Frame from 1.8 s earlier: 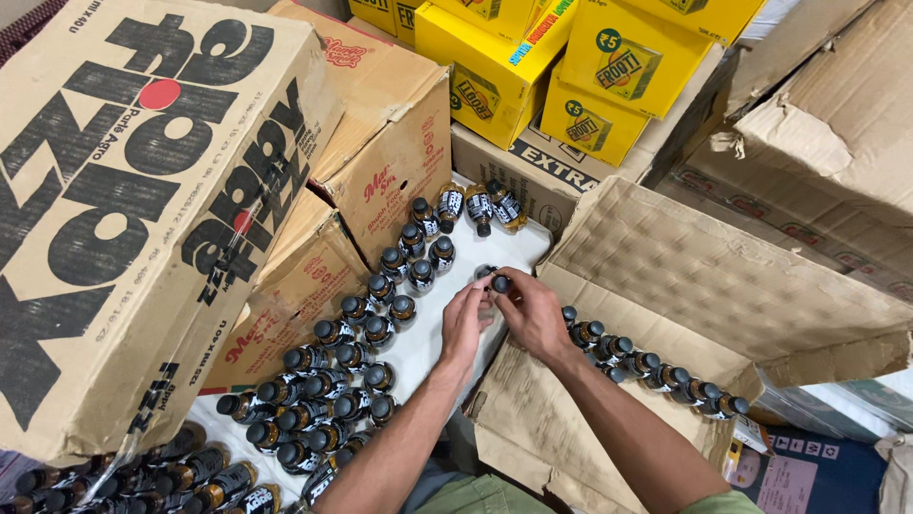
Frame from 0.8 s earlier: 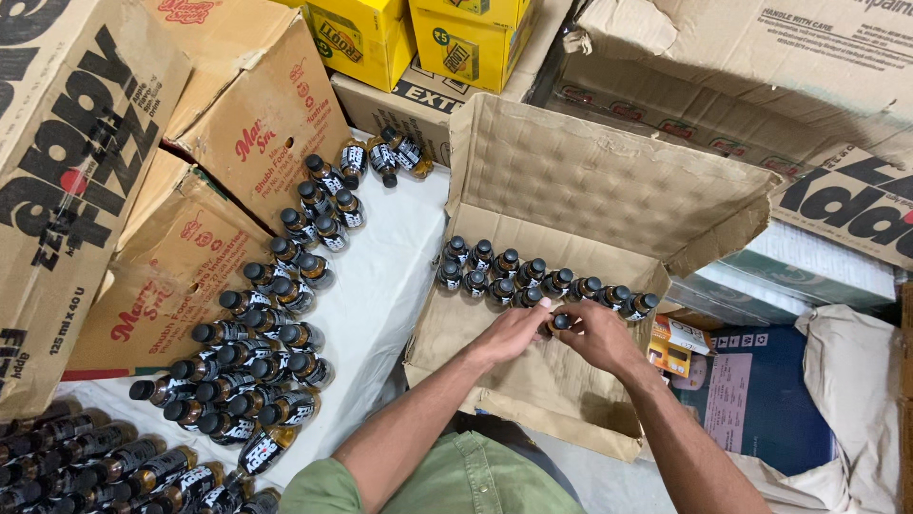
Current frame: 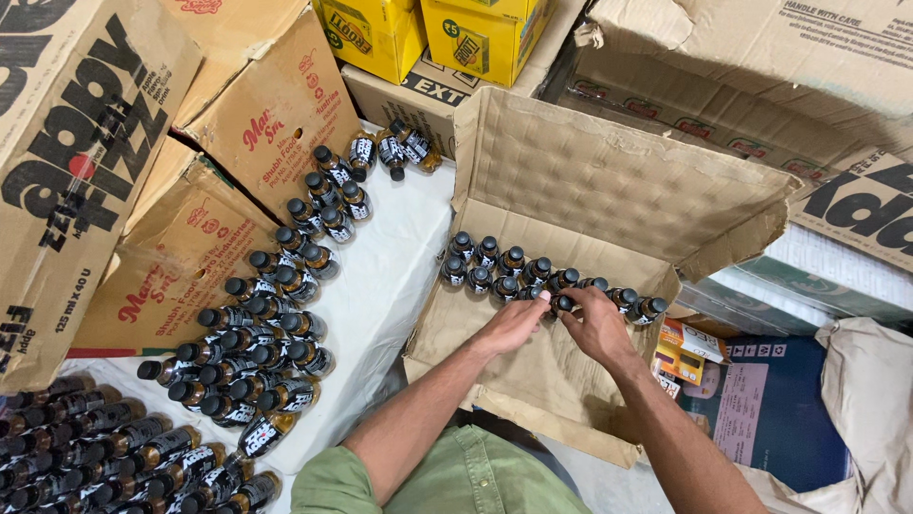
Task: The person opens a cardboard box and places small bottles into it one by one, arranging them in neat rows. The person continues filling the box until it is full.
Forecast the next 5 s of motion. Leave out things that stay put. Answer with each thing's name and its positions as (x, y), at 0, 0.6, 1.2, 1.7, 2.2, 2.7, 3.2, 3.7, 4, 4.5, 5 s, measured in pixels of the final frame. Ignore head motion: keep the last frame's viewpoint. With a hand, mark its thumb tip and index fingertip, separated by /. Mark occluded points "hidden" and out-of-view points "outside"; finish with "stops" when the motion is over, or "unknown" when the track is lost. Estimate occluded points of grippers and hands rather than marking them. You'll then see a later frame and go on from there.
small black-capped bottle: (391, 154) (391, 154) (391, 154) (391, 154) (386, 158) (410, 205) (497, 265) (581, 319) (600, 320) (585, 316) (586, 312)
left hand: (546, 293)/(548, 311) (518, 295)/(523, 291) (390, 225)/(397, 217) (349, 159)/(363, 173) (344, 155)/(356, 172) (371, 195)/(389, 206) (481, 258)/(488, 256) (535, 289)/(562, 310) (553, 287)/(572, 311) (547, 286)/(572, 305) (543, 284)/(566, 304)
right hand: (566, 315)/(562, 292) (543, 287)/(543, 267) (413, 229)/(411, 211) (376, 181)/(381, 163) (367, 179)/(368, 167) (396, 205)/(402, 188) (503, 267)/(508, 246) (596, 331)/(603, 314) (608, 332)/(615, 319) (588, 327)/(598, 316) (590, 322)/(600, 305)

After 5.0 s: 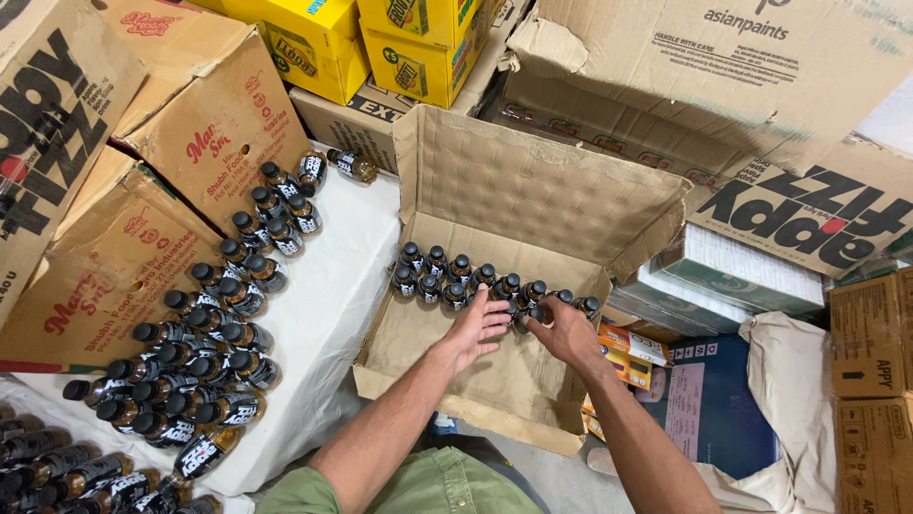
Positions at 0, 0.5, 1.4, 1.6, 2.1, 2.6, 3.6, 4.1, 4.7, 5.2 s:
small black-capped bottle: (354, 166) (354, 166) (354, 166) (340, 158) (339, 170) (353, 204) (536, 334) (556, 329) stops
left hand: (483, 284)/(507, 305) (472, 292)/(478, 296) (299, 164)/(320, 164) (295, 147)/(318, 151) (314, 161)/(320, 168) (340, 210)/(333, 203) (516, 311)/(527, 314) (544, 304)/(548, 328) (539, 292)/(546, 315) (536, 302)/(540, 315)
right hand: (530, 320)/(539, 306) (507, 287)/(509, 270) (318, 182)/(331, 154) (325, 172)/(343, 145) (326, 184)/(331, 175) (343, 222)/(337, 214) (533, 329)/(535, 313) (564, 334)/(563, 316) (556, 329)/(560, 313) (557, 331)/(563, 311)

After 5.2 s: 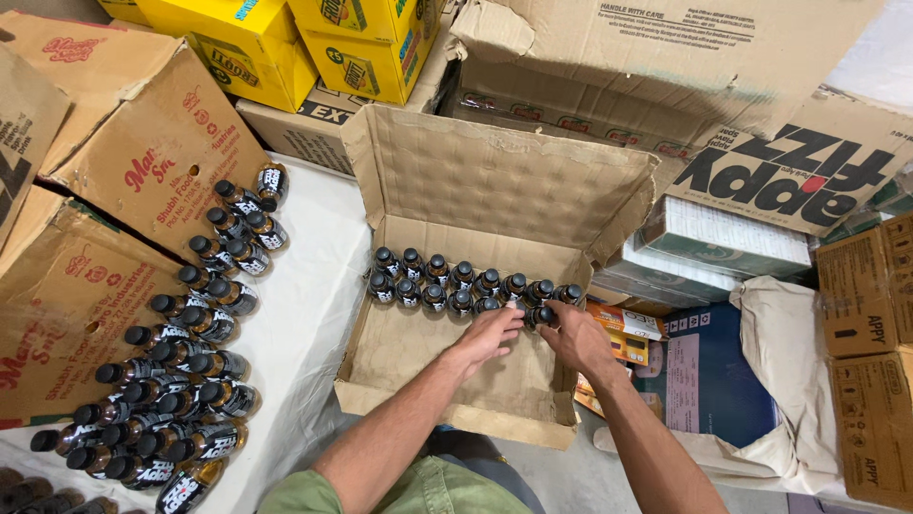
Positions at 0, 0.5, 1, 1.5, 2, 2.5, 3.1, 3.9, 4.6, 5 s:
small black-capped bottle: (271, 184) (271, 184) (271, 184) (271, 184) (264, 180) (294, 205) (374, 237) (556, 328) (565, 324) (567, 321)
left hand: (512, 301)/(520, 313) (455, 309)/(464, 301) (336, 268)/(339, 253) (234, 216)/(254, 210) (215, 192)/(227, 193) (243, 203)/(269, 195) (342, 232)/(350, 232) (525, 315)/(538, 333) (534, 311)/(543, 324) (531, 305)/(540, 318)
right hand: (539, 328)/(544, 305) (487, 308)/(489, 291) (328, 276)/(329, 256) (277, 218)/(269, 206) (243, 201)/(238, 189) (285, 209)/(282, 201) (363, 239)/(358, 233) (557, 314)/(572, 315) (564, 318)/(576, 320) (565, 317)/(572, 311)

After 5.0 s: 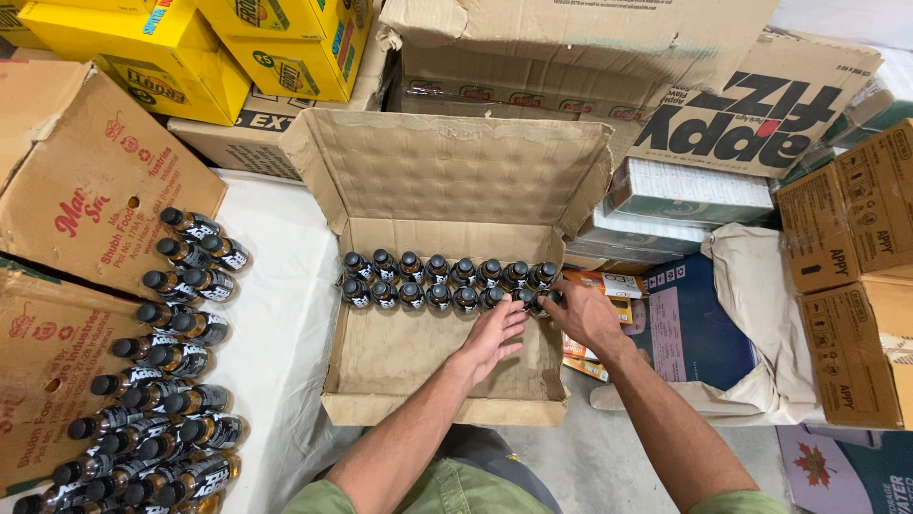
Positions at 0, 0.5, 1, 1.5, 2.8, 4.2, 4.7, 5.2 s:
small black-capped bottle: (225, 251) (225, 251) (225, 251) (225, 251) (304, 280) (350, 321) stops
left hand: (508, 293)/(520, 304) (487, 307)/(493, 302) (338, 311)/(343, 292) (195, 309)/(194, 291) (262, 317)/(248, 275) (327, 352)/(327, 315) (294, 337)/(287, 297) (207, 316)/(186, 293)
right hand: (543, 300)/(550, 292) (536, 289)/(539, 280) (396, 335)/(384, 317) (250, 306)/(246, 290) (263, 253)/(267, 262) (320, 327)/(332, 314) (315, 314)/(317, 299) (227, 294)/(221, 281)

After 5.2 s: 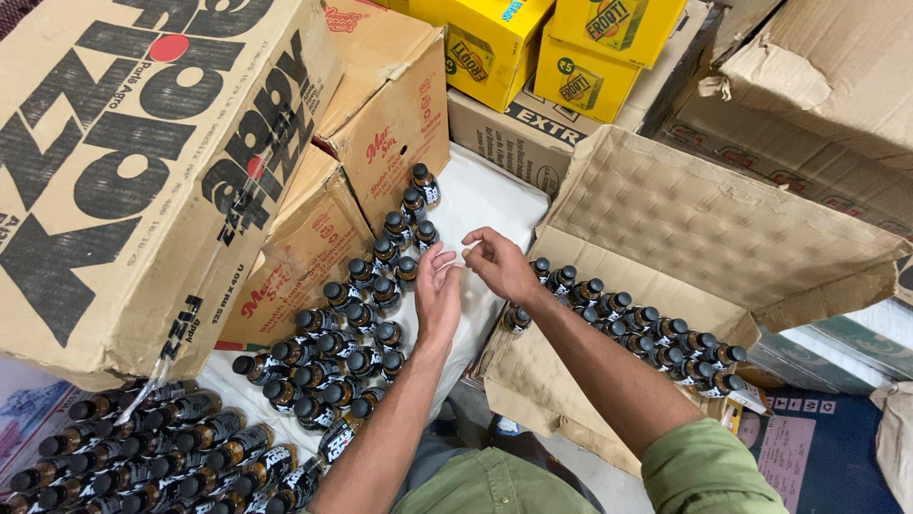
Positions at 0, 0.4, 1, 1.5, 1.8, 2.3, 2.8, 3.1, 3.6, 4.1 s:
small black-capped bottle: (425, 236) (425, 234) (460, 252) (530, 307) (562, 332) (553, 332) (547, 332) stops
left hand: (458, 272)/(441, 245) (437, 241)/(409, 233) (431, 245)/(451, 240) (492, 272)/(525, 281) (540, 312)/(556, 314) (549, 339)/(552, 346) (531, 322)/(537, 324) (517, 314)/(520, 307) (487, 286)/(468, 261) (459, 210)/(436, 194)
right hand: (468, 258)/(464, 244) (429, 240)/(426, 212) (458, 256)/(459, 240) (528, 307)/(536, 289) (564, 337)/(568, 318) (562, 343)/(556, 323) (564, 345)/(555, 320) (588, 321)/(578, 292) (553, 293)/(542, 260) (466, 211)/(451, 179)

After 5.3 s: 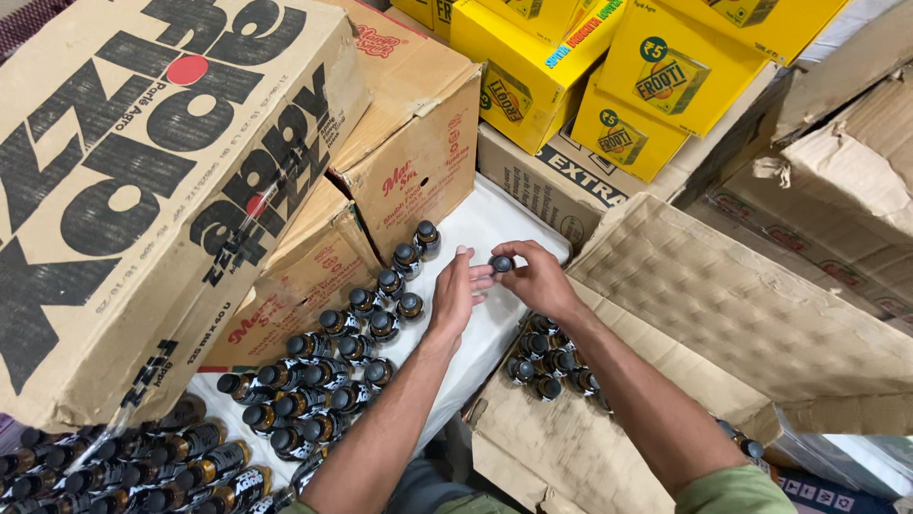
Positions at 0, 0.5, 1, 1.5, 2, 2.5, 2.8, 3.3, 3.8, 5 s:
small black-capped bottle: (501, 267) (564, 349) (594, 432) (580, 420) (575, 424) (577, 432) hidden hidden hidden (580, 435)
small black-capped bottle: (425, 238) (425, 238) (425, 238) (425, 238) (425, 238) (425, 238) (425, 238) (425, 238) (430, 233) (550, 340)
left hand: (462, 246)/(473, 251) (525, 325)/(543, 336) (571, 423)/(572, 421) (585, 429)/(570, 422) (569, 431)/(564, 424) (557, 427)/(556, 418) (533, 413)/(535, 398) (446, 297)/(434, 280) (403, 216)/(400, 218) (541, 341)/(547, 337)
right hand: (497, 278)/(494, 250) (575, 364)/(575, 329) (605, 449)/(600, 416) (581, 434)/(578, 410) (577, 436)/(573, 413) (585, 425)/(588, 399) (547, 404)/(550, 377) (458, 299)/(460, 272) (411, 240)/(411, 219) (556, 361)/(566, 340)

